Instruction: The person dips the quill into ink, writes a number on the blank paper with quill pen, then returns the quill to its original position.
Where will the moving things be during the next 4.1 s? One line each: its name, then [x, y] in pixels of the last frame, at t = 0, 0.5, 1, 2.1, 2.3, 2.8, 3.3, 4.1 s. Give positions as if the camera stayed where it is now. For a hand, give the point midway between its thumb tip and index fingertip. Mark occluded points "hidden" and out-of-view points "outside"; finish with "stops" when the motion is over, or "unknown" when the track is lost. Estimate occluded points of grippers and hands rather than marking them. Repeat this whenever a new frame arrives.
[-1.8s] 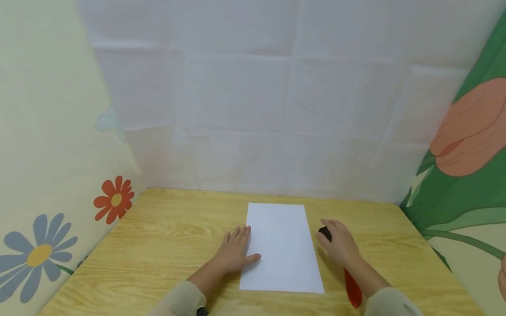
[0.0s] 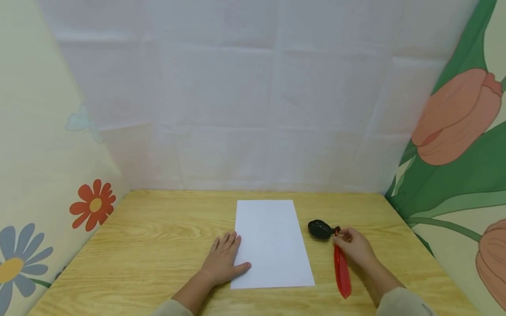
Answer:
red feather quill pen: [339, 261] [340, 261] [343, 262] [342, 247] [339, 245] [334, 241] [324, 225] [347, 206]
right hand: [327, 237] [327, 239] [328, 238] [329, 218] [329, 212] [326, 212] [328, 208] [323, 211]

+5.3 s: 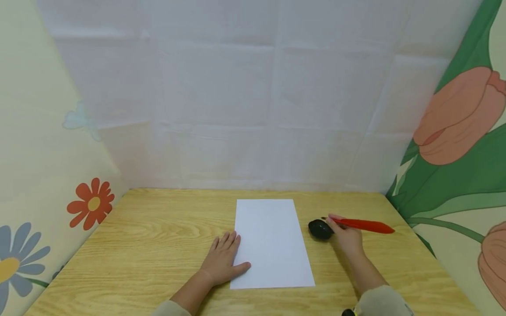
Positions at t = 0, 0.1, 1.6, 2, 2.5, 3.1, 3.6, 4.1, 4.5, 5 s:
red feather quill pen: [357, 224] [357, 224] [348, 218] [332, 210] [313, 206] [305, 206] [302, 205] stops
right hand: [319, 216] [318, 217] [311, 222] [296, 214] [280, 210] [277, 210] [274, 210] stops

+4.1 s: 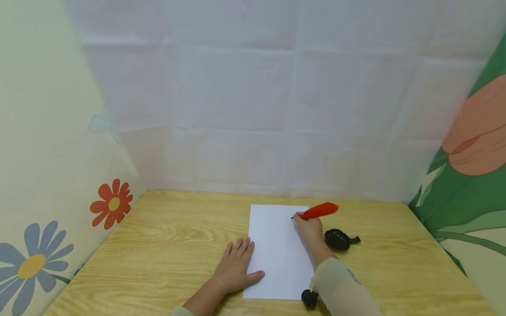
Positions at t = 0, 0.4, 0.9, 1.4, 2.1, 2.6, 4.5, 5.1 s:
red feather quill pen: [315, 212] [313, 211] [314, 211] [313, 210] [311, 211] [309, 210] [303, 212] [302, 212]
right hand: [287, 215] [287, 215] [287, 214] [287, 215] [285, 215] [283, 215] [276, 217] [274, 218]

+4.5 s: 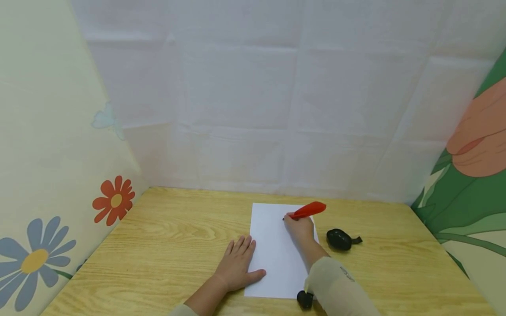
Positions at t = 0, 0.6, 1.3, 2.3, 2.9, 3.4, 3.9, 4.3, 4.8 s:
right hand: [278, 216] [276, 217] [274, 218] [272, 220] [271, 222] [270, 224] stops

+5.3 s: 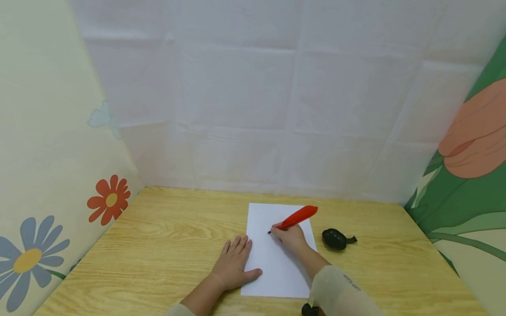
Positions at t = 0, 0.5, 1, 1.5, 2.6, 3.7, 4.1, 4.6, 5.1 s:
red feather quill pen: [293, 219] [293, 221] [293, 222] [293, 224] [293, 227] [294, 230] [294, 231] stops
right hand: [264, 228] [264, 230] [263, 232] [264, 234] [262, 238] [263, 242] [263, 244] stops

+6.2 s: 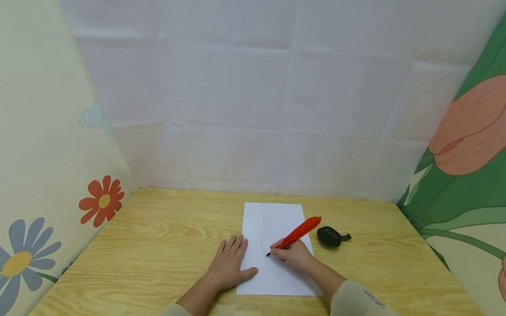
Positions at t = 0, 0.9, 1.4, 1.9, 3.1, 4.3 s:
red feather quill pen: [294, 236] [297, 238] [299, 239] [301, 240] [306, 240] [311, 240]
right hand: [261, 250] [264, 253] [266, 254] [268, 254] [274, 255] [278, 253]

